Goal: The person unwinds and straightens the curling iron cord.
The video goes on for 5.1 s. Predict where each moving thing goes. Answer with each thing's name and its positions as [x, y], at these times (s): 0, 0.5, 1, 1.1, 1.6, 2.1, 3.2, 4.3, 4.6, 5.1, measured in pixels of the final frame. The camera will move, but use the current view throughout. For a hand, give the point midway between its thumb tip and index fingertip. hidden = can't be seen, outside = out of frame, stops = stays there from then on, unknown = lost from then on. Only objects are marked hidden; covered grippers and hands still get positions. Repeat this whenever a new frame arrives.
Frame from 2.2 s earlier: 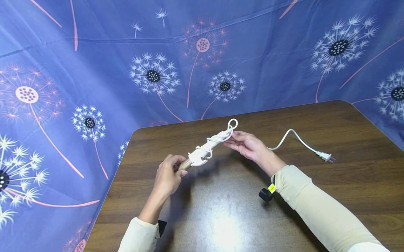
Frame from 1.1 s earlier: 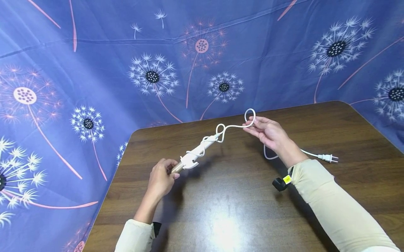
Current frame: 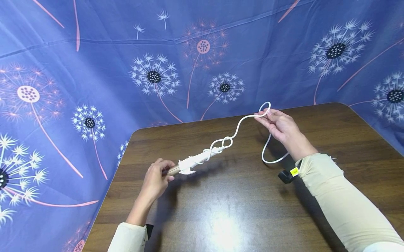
white curling iron with cord: [193, 161] [184, 158] [173, 152] [171, 152] [172, 150] [173, 149] [174, 145] [180, 137] [182, 137] [186, 137]
left hand: [177, 174] [169, 174] [160, 170] [159, 170] [160, 169] [160, 168] [163, 165] [169, 155] [170, 155] [174, 155]
right hand: [270, 110] [280, 108] [275, 114] [274, 116] [265, 123] [257, 127] [246, 123] [222, 138] [218, 143] [214, 149]

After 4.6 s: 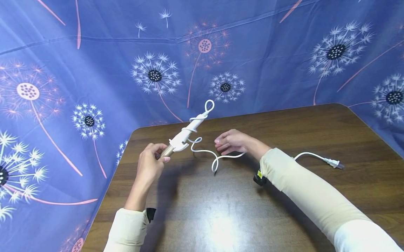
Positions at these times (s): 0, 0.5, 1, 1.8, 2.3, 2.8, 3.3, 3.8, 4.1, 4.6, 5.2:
white curling iron with cord: [183, 136] [187, 136] [183, 136] [184, 140] [182, 146] [175, 146] [168, 142] [165, 139] [168, 139] [177, 146] [178, 145]
left hand: [171, 154] [175, 154] [172, 154] [171, 156] [170, 160] [163, 162] [157, 159] [154, 157] [157, 157] [163, 160] [163, 158]
right hand: [219, 142] [214, 149] [218, 147] [235, 123] [245, 104] [256, 100] [263, 103] [265, 109] [266, 110] [270, 105] [268, 110]

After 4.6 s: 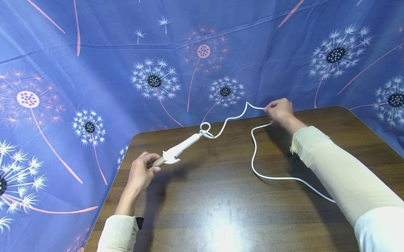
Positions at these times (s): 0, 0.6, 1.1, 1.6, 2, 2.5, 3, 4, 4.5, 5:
white curling iron with cord: [177, 150] [177, 150] [178, 147] [181, 146] [183, 145] [184, 144] [184, 145] [185, 144] [187, 145] [190, 149]
left hand: [162, 165] [163, 164] [165, 162] [168, 161] [170, 160] stops
right hand: [270, 109] [268, 114] [264, 124] [265, 131] [262, 127] [250, 128] [241, 136] [233, 144] [235, 138] [236, 125]

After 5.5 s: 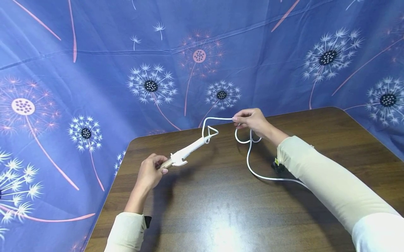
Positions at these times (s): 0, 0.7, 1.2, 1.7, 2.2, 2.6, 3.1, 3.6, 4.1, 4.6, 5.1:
white curling iron with cord: [184, 153] [172, 148] [168, 146] [176, 154] [173, 159] [164, 158] [157, 160] [151, 163] [148, 164] [146, 166] [145, 166]
left hand: [169, 167] [160, 165] [157, 163] [160, 166] [155, 169] [150, 171] [144, 175] [137, 179] [135, 180] [133, 182] [132, 184]
right hand: [237, 119] [244, 120] [248, 120] [256, 110] [265, 102] [267, 102] [260, 109] [253, 117] [250, 119] [248, 123] [248, 126]

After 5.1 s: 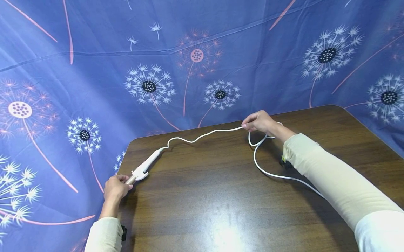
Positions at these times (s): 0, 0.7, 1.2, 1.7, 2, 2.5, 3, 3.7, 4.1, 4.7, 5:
right hand: [247, 125] [245, 132] [242, 135] [251, 129] [261, 130] [270, 138] [274, 149] [279, 174] [283, 181] [290, 178] [298, 168]

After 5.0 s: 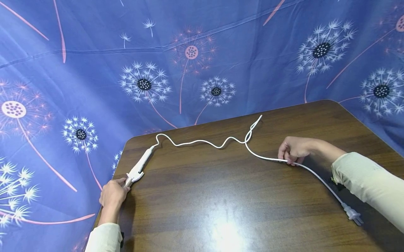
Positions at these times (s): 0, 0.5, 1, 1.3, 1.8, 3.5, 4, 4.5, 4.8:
right hand: [293, 163] [301, 158] [317, 149] [320, 146] [326, 134] unknown

